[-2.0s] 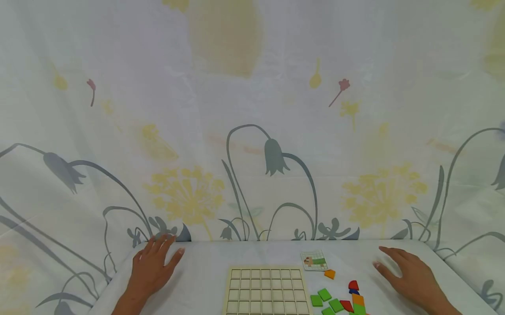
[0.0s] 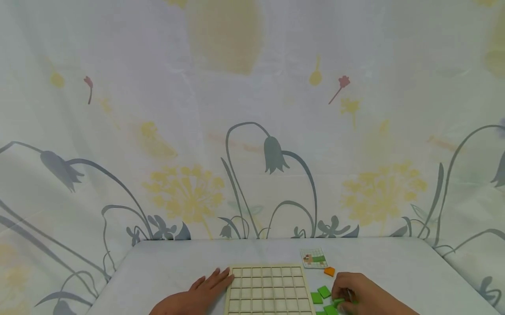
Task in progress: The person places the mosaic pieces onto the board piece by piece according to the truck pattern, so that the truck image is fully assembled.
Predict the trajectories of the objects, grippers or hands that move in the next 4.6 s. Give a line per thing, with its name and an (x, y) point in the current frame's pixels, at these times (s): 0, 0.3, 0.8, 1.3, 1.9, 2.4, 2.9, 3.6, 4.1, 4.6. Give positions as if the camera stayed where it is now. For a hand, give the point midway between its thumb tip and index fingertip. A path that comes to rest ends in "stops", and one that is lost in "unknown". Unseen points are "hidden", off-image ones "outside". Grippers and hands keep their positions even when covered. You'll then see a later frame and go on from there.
green square tile: (338, 303) (329, 296) (307, 297) (304, 301) (303, 313) stops
green square tile: (324, 291) (324, 291) (324, 291) (324, 291) (324, 291) (324, 291) (324, 291) (315, 289) (306, 303) (305, 304)
right hand: (335, 301) (326, 293) (306, 292) (304, 297) (307, 306) (303, 307) (314, 289) (313, 286) (306, 299) (304, 300)

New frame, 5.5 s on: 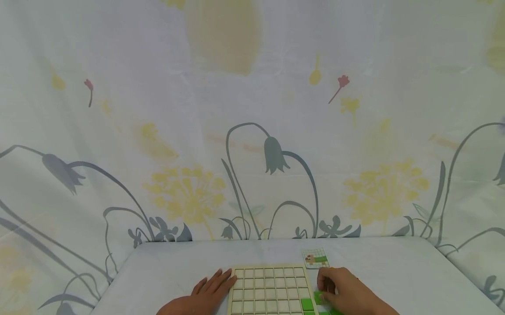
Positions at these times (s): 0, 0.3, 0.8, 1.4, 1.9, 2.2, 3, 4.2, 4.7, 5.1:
green square tile: (320, 298) (299, 307) (296, 314) stops
green square tile: (324, 313) (324, 313) (324, 313) (324, 313) (324, 313) (306, 297) (296, 304) stops
green square tile: (333, 310) (333, 310) (333, 310) (333, 310) hidden hidden hidden (325, 308) (287, 306) (284, 314)
right hand: (319, 291) (300, 300) (299, 310) (325, 311) (323, 308) (306, 291) (296, 299) (326, 304) (287, 302) (287, 310)

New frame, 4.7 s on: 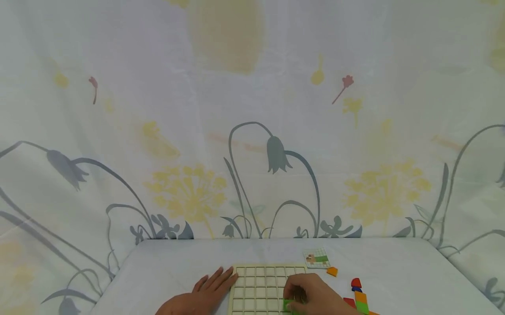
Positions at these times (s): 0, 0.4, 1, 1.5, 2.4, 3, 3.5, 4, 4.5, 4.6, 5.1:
green square tile: hidden (357, 313) (357, 313) (357, 313) (357, 313) (357, 313) (357, 313) (353, 313) (343, 311) (340, 310) (304, 300)

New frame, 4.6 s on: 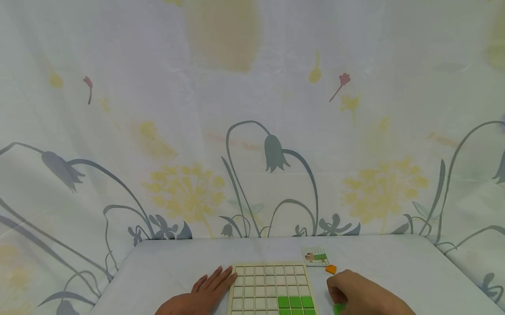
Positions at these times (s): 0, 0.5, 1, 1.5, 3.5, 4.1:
green square tile: (339, 308) (303, 298) (274, 306) (272, 312) stops
green square tile: (361, 305) (361, 305) (361, 305) (361, 305) hidden (290, 292)
right hand: (342, 308) (300, 295) (276, 302) (275, 310) unknown

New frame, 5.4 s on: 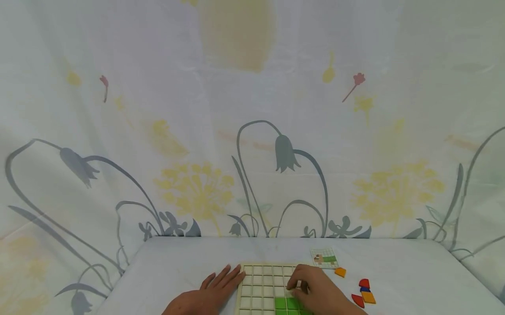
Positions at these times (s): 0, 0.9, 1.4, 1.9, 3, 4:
orange square tile: (368, 297) (368, 297) (368, 297) (369, 300) (273, 303) (266, 313)
right hand: (290, 290) (365, 281) (366, 282) (370, 295) (275, 297) (267, 310)

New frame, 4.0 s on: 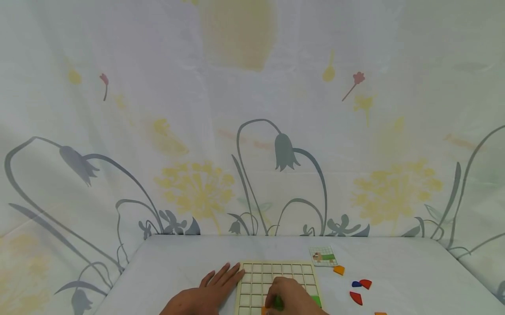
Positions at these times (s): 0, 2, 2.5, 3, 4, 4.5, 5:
orange tile: hidden (341, 312) (267, 303) (254, 307) (256, 311) stops
orange tile: (380, 313) (380, 313) (380, 313) (380, 313) hidden hidden (374, 303)
right hand: (267, 308) (330, 310) (267, 299) (255, 303) (352, 298) unknown

